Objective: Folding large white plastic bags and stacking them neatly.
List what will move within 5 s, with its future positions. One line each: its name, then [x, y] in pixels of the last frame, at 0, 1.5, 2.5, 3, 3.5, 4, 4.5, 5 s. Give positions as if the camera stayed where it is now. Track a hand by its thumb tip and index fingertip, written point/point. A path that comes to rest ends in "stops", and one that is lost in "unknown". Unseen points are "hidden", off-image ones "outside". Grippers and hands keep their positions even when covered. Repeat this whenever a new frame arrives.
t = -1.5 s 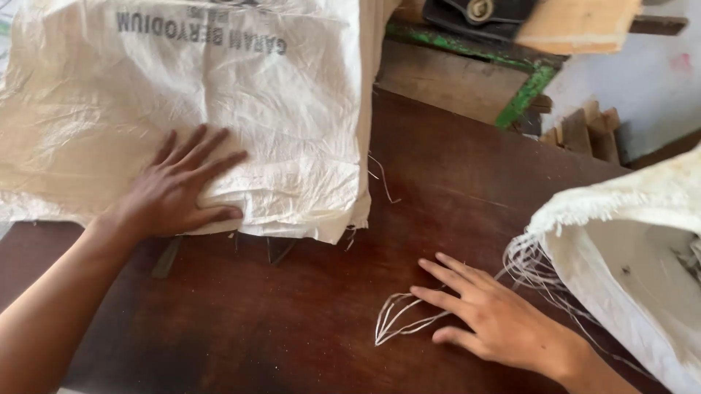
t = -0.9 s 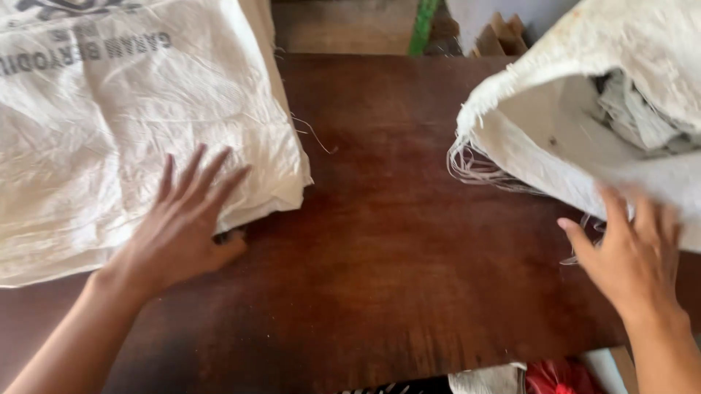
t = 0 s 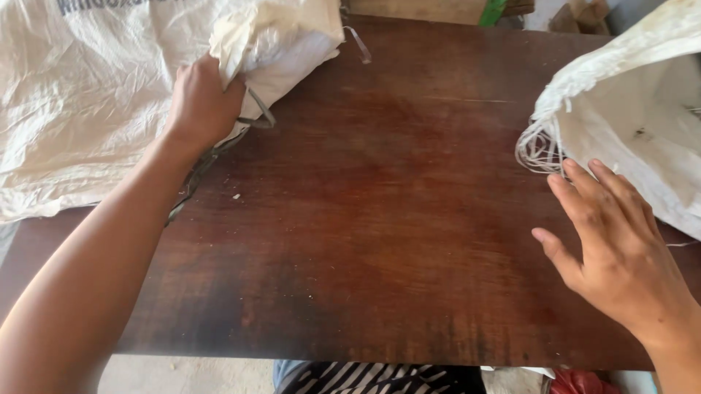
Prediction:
white woven sack with printed logo: [148, 38] [92, 32] [239, 85] [236, 94] [275, 205] [273, 204] [282, 192] [282, 193]
left hand: [241, 79]/[230, 79] [313, 200]/[316, 166] [227, 126]/[233, 111] [287, 173]/[256, 137] [344, 230]/[334, 221] [302, 154]/[288, 118] [128, 138]/[116, 120] [35, 182]/[12, 196]
right hand: [538, 238]/[557, 176] [320, 198]/[308, 141] [512, 163]/[486, 143] [447, 202]/[442, 179] [484, 173]/[500, 150] [445, 188]/[447, 151] [443, 189]/[442, 155] [445, 190]/[444, 157]

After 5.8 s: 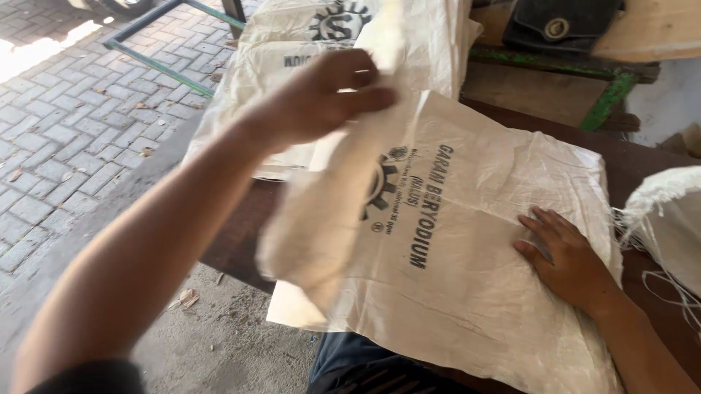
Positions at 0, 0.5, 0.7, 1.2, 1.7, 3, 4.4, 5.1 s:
white woven sack with printed logo: [422, 224] [466, 231] [477, 251] [487, 246] [492, 249] [484, 246] [478, 220] [463, 232]
left hand: [393, 99]/[375, 100] [596, 201]/[573, 190] [603, 233]/[610, 225] [409, 143]/[380, 148] [393, 156]/[379, 159] [384, 160]/[394, 154] [378, 156]/[386, 148] [390, 151]/[414, 145]
right hand: [520, 247]/[524, 218] [644, 194]/[581, 191] [616, 202]/[591, 204] [597, 214]/[605, 204] [612, 208]/[617, 219] [597, 223]/[620, 215] [592, 223]/[571, 214] [591, 248]/[562, 217]

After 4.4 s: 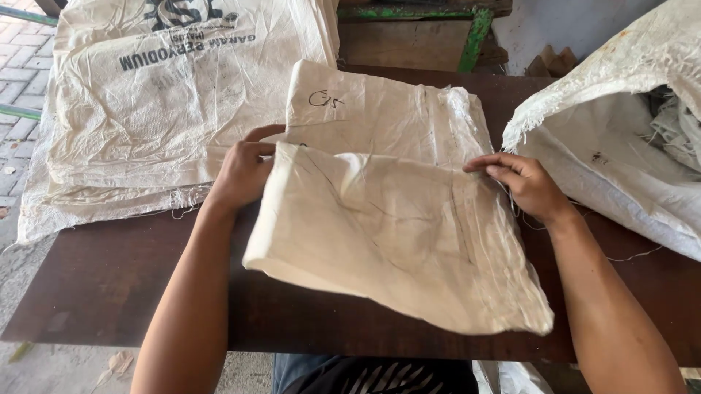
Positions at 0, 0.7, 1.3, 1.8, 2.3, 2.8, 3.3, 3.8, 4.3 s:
white woven sack with printed logo: [394, 197] [384, 212] [387, 209] [383, 165] [384, 171] [399, 99] [400, 114] [381, 151] [382, 147]
left hand: [282, 158]/[290, 148] [290, 151]/[311, 140] [301, 191]/[309, 170] [294, 130]/[282, 151] [283, 142]/[274, 140] [287, 123]/[272, 158] [282, 120]/[275, 153] [287, 150]/[268, 168] [294, 159]/[265, 149]
right hand: [488, 173]/[471, 170] [493, 195]/[465, 173] [495, 190]/[470, 174] [478, 214]/[468, 155] [467, 199]/[465, 153] [503, 149]/[496, 158] [522, 142]/[501, 154] [486, 167]/[510, 135] [423, 197]/[422, 163]

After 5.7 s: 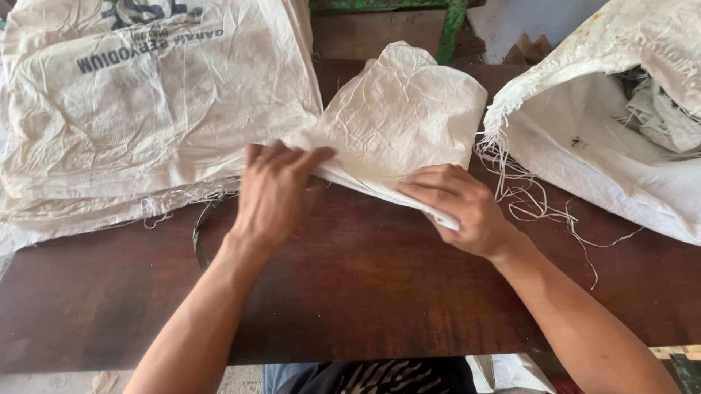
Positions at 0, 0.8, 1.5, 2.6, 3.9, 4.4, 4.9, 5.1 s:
white woven sack with printed logo: [389, 137] [401, 126] [410, 134] [405, 137] [399, 142] [401, 141] stops
left hand: [325, 183]/[333, 148] [345, 194]/[343, 188] [340, 189]/[340, 181] [350, 193]/[344, 185] [349, 187]/[336, 188] [347, 187]/[351, 171] [354, 179]/[349, 164] [352, 172]/[352, 158]
right hand: [413, 199]/[399, 187] [475, 213]/[468, 201] [475, 216]/[473, 207] [470, 202]/[462, 193] [471, 206]/[467, 191] [463, 196]/[467, 188] [463, 201]/[469, 181] [471, 188]/[476, 176]

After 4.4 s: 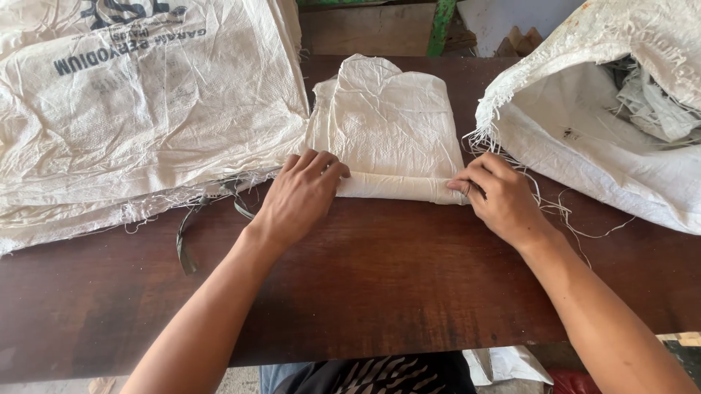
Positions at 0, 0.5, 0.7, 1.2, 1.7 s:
white woven sack with printed logo: [389, 137] [388, 131] [391, 133] [411, 151] [400, 171]
left hand: [335, 185]/[340, 169] [342, 177]/[337, 162] [340, 170]/[340, 156] [363, 198]/[361, 167] [351, 201]/[341, 189]
right hand: [452, 190]/[456, 181] [452, 195]/[458, 174] [460, 182]/[465, 169] [483, 188]/[483, 185] [481, 192]/[485, 184]

